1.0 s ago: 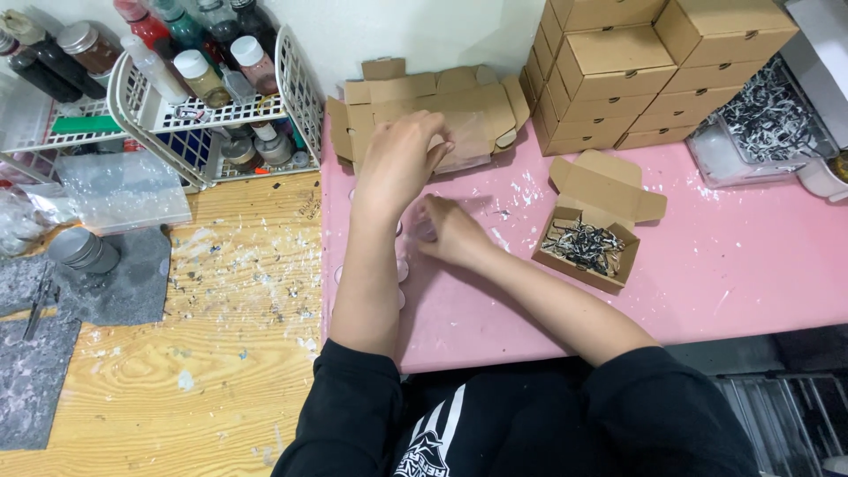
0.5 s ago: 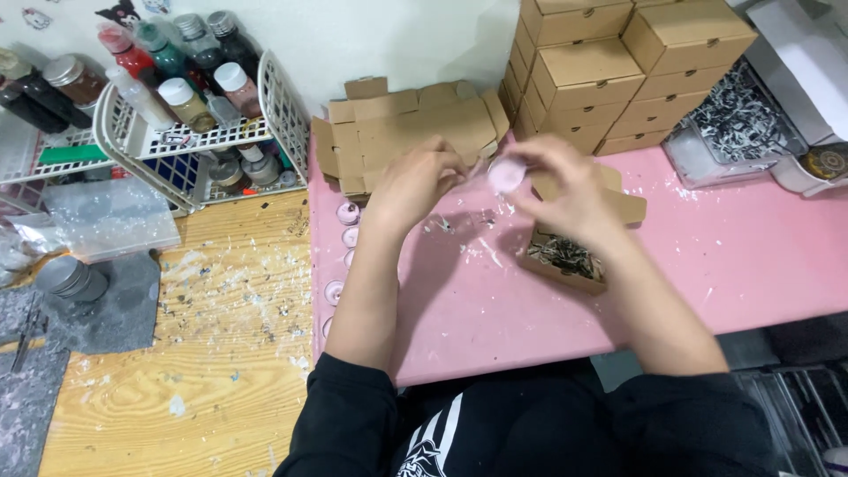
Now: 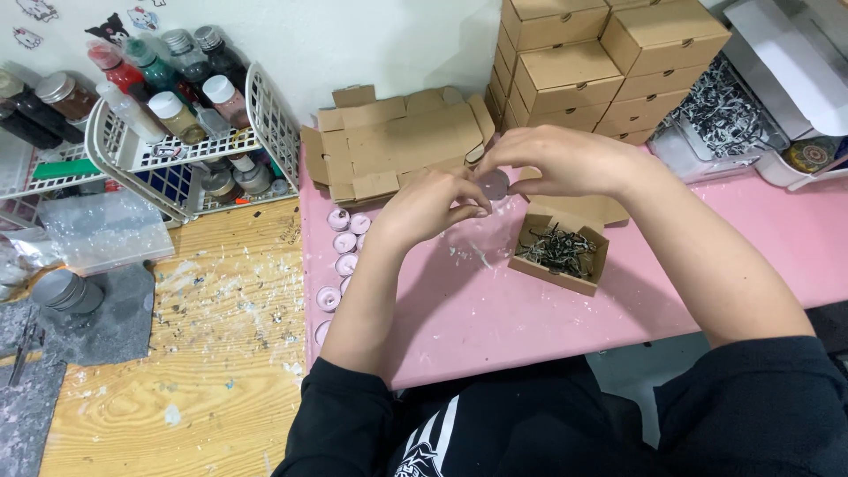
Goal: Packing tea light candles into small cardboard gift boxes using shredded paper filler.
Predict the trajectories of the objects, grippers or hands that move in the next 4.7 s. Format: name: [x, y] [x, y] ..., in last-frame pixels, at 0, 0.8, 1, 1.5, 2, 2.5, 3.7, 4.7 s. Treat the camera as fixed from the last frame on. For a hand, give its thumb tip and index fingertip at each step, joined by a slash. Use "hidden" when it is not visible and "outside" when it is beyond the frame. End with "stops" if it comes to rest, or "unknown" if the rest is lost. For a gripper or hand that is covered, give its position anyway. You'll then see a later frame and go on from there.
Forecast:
pink tea light candle: [493, 184] [521, 189] [555, 197] [571, 251] [576, 259] [576, 259] [559, 225] hidden
small clear plastic bag: [485, 223] [517, 174] [547, 180] [561, 243] [568, 255] [568, 255] [554, 222] hidden
small cardboard gift box with paper filler: [560, 248] [560, 248] [560, 248] [558, 251] [562, 253] [576, 252] [558, 221] [558, 220]
left hand: [478, 218]/[485, 209] [504, 171]/[501, 165] [518, 188]/[511, 159] [520, 290]/[522, 200] [532, 288]/[524, 217] [552, 292]/[545, 214] [533, 248]/[509, 193] [529, 230]/[522, 204]
right hand: [509, 199]/[474, 176] [533, 204]/[524, 183] [567, 199]/[562, 178] [579, 252]/[580, 226] [578, 240]/[597, 217] [614, 239]/[629, 224] [570, 237]/[593, 198] [576, 243]/[576, 213]

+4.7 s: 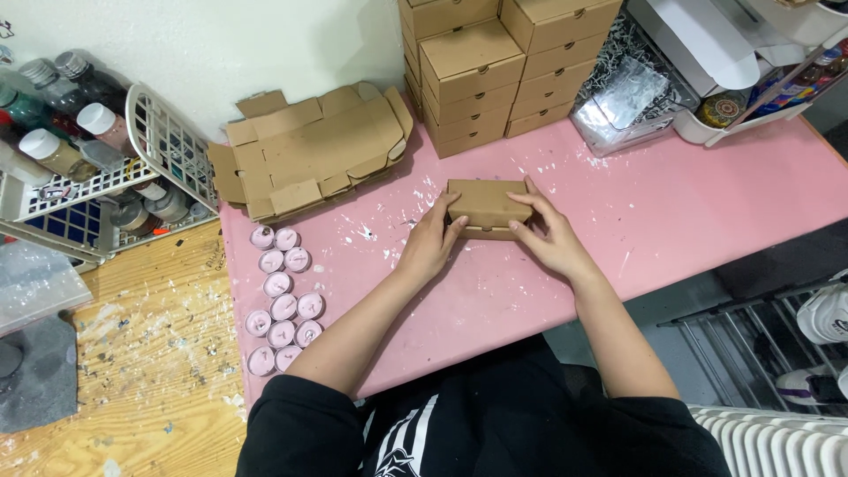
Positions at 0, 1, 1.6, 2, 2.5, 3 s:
small cardboard gift box with paper filler: [488, 208] [467, 75] [454, 28] [461, 36] stops
left hand: [464, 219]/[455, 193] [461, 130]/[416, 66] [448, 63]/[390, 27] [364, 165]/[357, 140] [347, 137]/[344, 140] [350, 140]/[346, 137]
right hand: [512, 226]/[509, 196] [567, 103]/[586, 48] [529, 56]/outside [436, 149]/[425, 121] [392, 213]/[390, 167] [376, 187]/[394, 147]

